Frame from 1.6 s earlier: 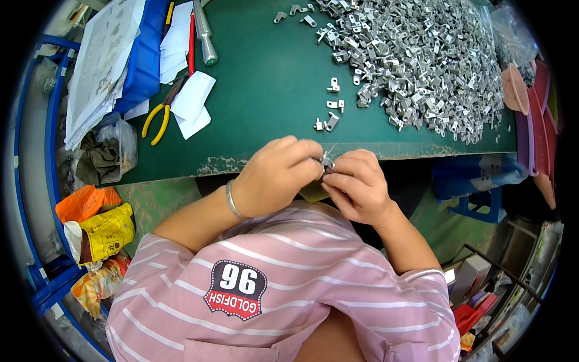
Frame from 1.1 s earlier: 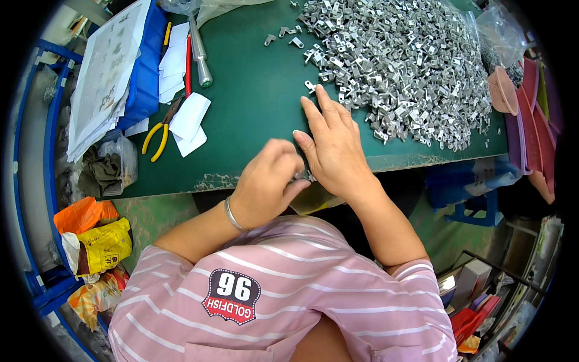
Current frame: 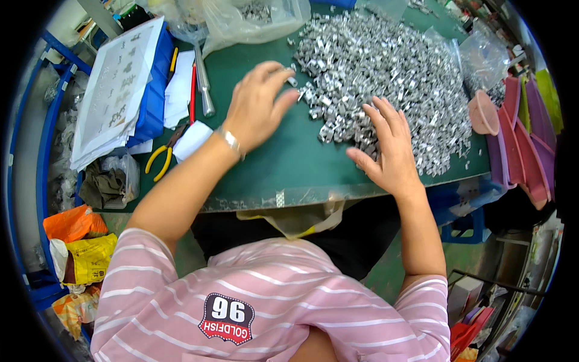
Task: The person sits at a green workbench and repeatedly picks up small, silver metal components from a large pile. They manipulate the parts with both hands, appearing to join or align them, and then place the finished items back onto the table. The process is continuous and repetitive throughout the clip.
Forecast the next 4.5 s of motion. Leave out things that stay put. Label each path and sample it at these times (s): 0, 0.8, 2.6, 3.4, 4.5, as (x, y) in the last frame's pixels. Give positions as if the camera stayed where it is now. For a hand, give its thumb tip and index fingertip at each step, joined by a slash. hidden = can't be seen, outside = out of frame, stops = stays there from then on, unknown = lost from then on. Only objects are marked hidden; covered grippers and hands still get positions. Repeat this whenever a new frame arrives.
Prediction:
heap of silver metal brackets: (362, 122) (307, 132) (302, 146) stops
left hand: (290, 99)/(285, 75) (294, 107)/(297, 103) (295, 220)/(297, 214) (293, 205)/(300, 202) (295, 209)/(303, 200)
right hand: (348, 155)/(361, 111) (297, 163)/(298, 119) (314, 211)/(316, 202) (309, 218)/(313, 207) (321, 207)/(319, 198)

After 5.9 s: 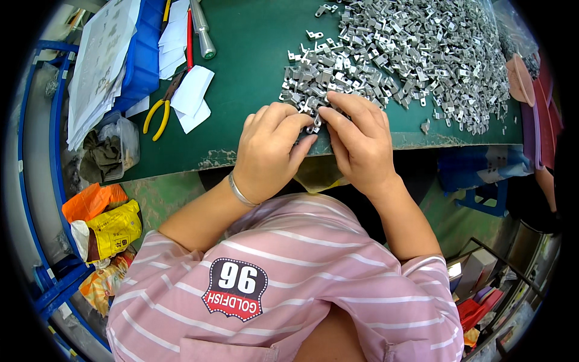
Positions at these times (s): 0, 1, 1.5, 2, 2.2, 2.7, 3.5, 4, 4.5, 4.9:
small bunch of silver brackets: hidden hidden (341, 136) (322, 147) (325, 158) hidden hidden hidden hidden hidden
small bunch of silver brackets: hidden hidden hidden hidden hidden hidden hidden (343, 133) (325, 152) hidden
left hand: (309, 139)/(307, 123) (297, 131)/(297, 127) (299, 154)/(304, 151) (305, 145)/(308, 132) (314, 163)/(319, 154) (302, 141)/(299, 133) (329, 148)/(342, 113) (329, 148)/(333, 129) (315, 158)/(324, 146) (315, 144)/(312, 125)
right hand: (335, 131)/(326, 112) (339, 175)/(335, 166) (353, 147)/(354, 141) (328, 153)/(330, 138) (334, 171)/(334, 163) (330, 142)/(324, 129) (368, 124)/(369, 108) (352, 144)/(357, 129) (344, 143)/(340, 127) (348, 156)/(344, 141)

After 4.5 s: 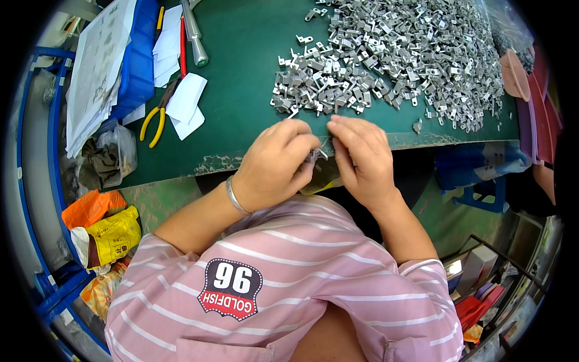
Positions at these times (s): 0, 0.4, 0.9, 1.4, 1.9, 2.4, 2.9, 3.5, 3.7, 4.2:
small bunch of silver brackets: hidden hidden (330, 125) (326, 122) (320, 135) (311, 146) hidden hidden hidden hidden
small silver metal bracket: hidden hidden hidden hidden hidden hidden hidden (350, 129) (347, 135) (340, 142)
left hand: (308, 161)/(317, 149) (307, 147)/(303, 129) (302, 140)/(302, 128) (310, 163)/(306, 152) (307, 145)/(304, 134) (309, 154)/(310, 139) (312, 140)/(313, 132) (319, 131)/(336, 109) (313, 143)/(327, 128) (317, 148)/(319, 136)
right hand: (336, 145)/(332, 129) (341, 158)/(336, 143) (360, 139)/(356, 122) (345, 152)/(344, 140) (336, 146)/(335, 136) (324, 154)/(324, 141) (328, 125)/(328, 111) (349, 131)/(352, 114) (340, 150)/(344, 138) (338, 148)/(342, 129)

